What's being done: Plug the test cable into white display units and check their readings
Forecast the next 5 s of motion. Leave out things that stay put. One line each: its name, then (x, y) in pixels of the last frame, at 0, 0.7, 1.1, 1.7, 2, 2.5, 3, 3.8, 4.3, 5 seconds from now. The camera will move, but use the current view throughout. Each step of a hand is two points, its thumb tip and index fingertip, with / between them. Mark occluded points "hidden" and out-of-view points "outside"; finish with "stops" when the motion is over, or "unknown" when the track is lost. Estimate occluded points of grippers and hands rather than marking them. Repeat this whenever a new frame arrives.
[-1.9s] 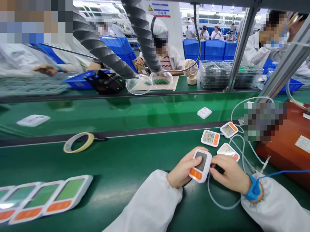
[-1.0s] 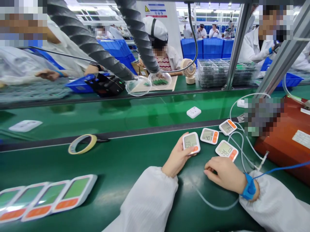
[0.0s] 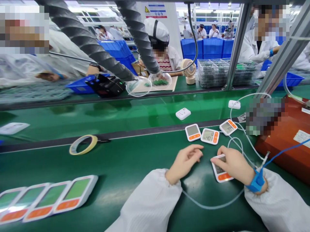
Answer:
white display unit with orange buttons: (222, 168) (205, 158) (196, 146) (177, 132) (173, 135) (178, 135) stops
white display unit with orange buttons: (210, 136) (210, 136) (210, 136) (210, 136) (210, 136) (211, 136) (206, 139) (207, 139) (203, 152) (187, 144)
translucent test cable: (240, 142) (234, 148) (237, 152) (208, 153) stops
translucent test cable: (245, 155) (245, 155) (245, 155) (245, 155) (245, 155) (245, 155) (245, 155) (245, 155) (243, 158) (233, 153)
left hand: (202, 153)/(204, 148) (209, 166)/(210, 155) (202, 152)/(200, 144) (181, 138)/(179, 138) (177, 138)/(173, 134) (190, 143)/(191, 142) (210, 159)/(209, 149) (215, 161)/(215, 155) (203, 153)/(206, 148) (188, 141)/(189, 135)
right hand: (213, 159)/(220, 159) (215, 158)/(215, 164) (212, 170)/(212, 173) (210, 170)/(208, 168) (216, 153)/(213, 139) (215, 148)/(217, 132) (214, 142)/(216, 139) (211, 144)/(211, 136) (215, 148)/(210, 146) (207, 173)/(206, 177)

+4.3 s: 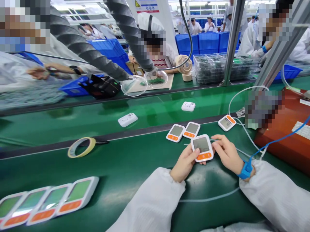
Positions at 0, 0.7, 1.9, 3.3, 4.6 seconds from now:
white display unit with orange buttons: (202, 148) (185, 141) (165, 135) (161, 137) (165, 140)
white display unit with orange buttons: (227, 122) (227, 122) (224, 127) (198, 148) (149, 140)
translucent test cable: (241, 151) (231, 147) (230, 155) stops
translucent test cable: (251, 140) (251, 140) (248, 138) (238, 144) (241, 152)
left hand: (202, 149)/(205, 145) (186, 138)/(188, 133) (172, 134)/(174, 131) (199, 152)/(200, 139) (170, 142)/(162, 131)
right hand: (214, 144)/(209, 142) (207, 169)/(206, 173) (222, 129)/(229, 119) (209, 158)/(209, 159) (205, 169)/(201, 167)

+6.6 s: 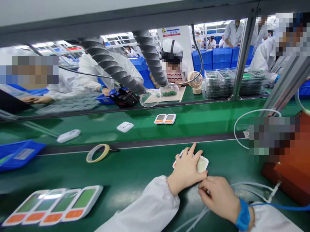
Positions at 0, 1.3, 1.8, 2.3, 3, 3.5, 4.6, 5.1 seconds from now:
white display unit with orange buttons: (200, 164) (90, 145) stops
white display unit with orange buttons: (182, 161) (81, 146) stops
white display unit with orange buttons: (83, 203) (83, 203) (101, 204) (149, 188) (191, 171) (194, 171) (191, 169) (201, 178)
white display unit with orange buttons: (60, 206) (60, 206) (93, 191) (152, 160) stops
white display unit with orange buttons: (43, 206) hidden (68, 200) (137, 161) stops
white display unit with orange buttons: (24, 208) hidden (38, 213) (117, 165) (123, 161) stops
translucent test cable: (249, 184) (249, 184) (249, 184) (249, 184) (249, 184) (249, 184) (245, 179) (248, 179)
right hand: (203, 192)/(201, 194) (202, 194)/(203, 194) (200, 195)/(203, 194) (202, 193)/(204, 193) (203, 204)/(203, 201) (208, 213)/(206, 213) (212, 183)/(206, 182) (212, 180)/(212, 180)

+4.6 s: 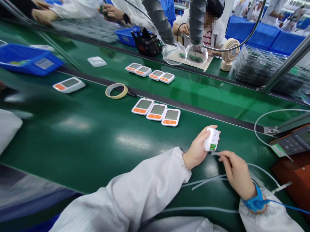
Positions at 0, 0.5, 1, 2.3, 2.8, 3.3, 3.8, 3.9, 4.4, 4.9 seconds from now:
white display unit with orange buttons: (212, 139) (219, 150) (219, 152) (217, 150) (223, 143) (225, 147) stops
translucent test cable: (257, 167) (262, 169) (261, 169) (262, 170) (259, 160) stops
left hand: (211, 130)/(216, 128) (224, 144)/(228, 141) (225, 147)/(230, 144) (222, 145)/(226, 140) (223, 143)/(222, 132) (227, 156)/(224, 133) (227, 156)/(224, 135) stops
right hand: (223, 158)/(217, 155) (226, 156)/(225, 156) (226, 156)/(224, 158) (227, 158)/(226, 157) (226, 152)/(227, 141) (230, 150)/(224, 148) (228, 150)/(223, 149) (228, 150)/(223, 149) (228, 150)/(223, 151) (228, 151)/(224, 152)

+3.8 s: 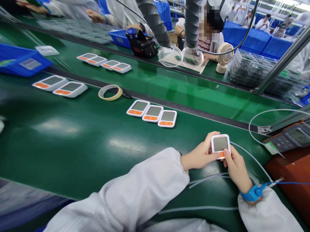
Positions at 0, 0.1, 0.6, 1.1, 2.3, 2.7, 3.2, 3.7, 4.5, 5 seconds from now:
white display unit with orange buttons: (221, 146) (221, 146) (221, 147) (221, 146) (220, 147) (224, 143) (243, 138) stops
white display unit with orange buttons: (168, 118) (168, 118) (168, 118) (168, 118) (168, 118) (168, 118) (168, 118) (168, 118) (196, 127) (211, 143)
translucent test cable: hidden hidden hidden hidden hidden hidden hidden (216, 168) (216, 155) (226, 148)
translucent test cable: (252, 157) (252, 157) (252, 157) (252, 157) (252, 157) (255, 163) (259, 160) (263, 157) stops
left hand: (223, 155)/(220, 135) (223, 155)/(220, 135) (223, 156)/(221, 135) (223, 156)/(221, 136) (223, 156)/(221, 135) (222, 154)/(217, 130) (222, 158)/(225, 149) (213, 150)/(221, 144) (203, 135)/(204, 122) (214, 136)/(216, 130)
right hand: (224, 149)/(220, 149) (224, 149)/(220, 149) (224, 149)/(220, 151) (224, 150)/(220, 152) (224, 150)/(219, 152) (229, 148)/(227, 141) (247, 142)/(250, 132) (210, 169)/(211, 165) (228, 158)/(215, 151) (229, 151)/(228, 152)

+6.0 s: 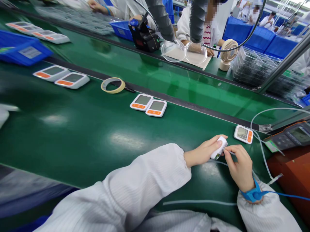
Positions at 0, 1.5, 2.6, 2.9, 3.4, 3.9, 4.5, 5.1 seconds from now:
white display unit with orange buttons: (219, 148) (220, 149) (224, 144) stops
translucent test cable: (232, 153) (232, 155) (246, 159) stops
left hand: (225, 141)/(228, 138) (224, 143)/(227, 139) (227, 150)/(224, 134) (227, 155)/(225, 135) stops
right hand: (226, 151)/(223, 153) (225, 152)/(224, 155) (227, 149)/(229, 136) stops

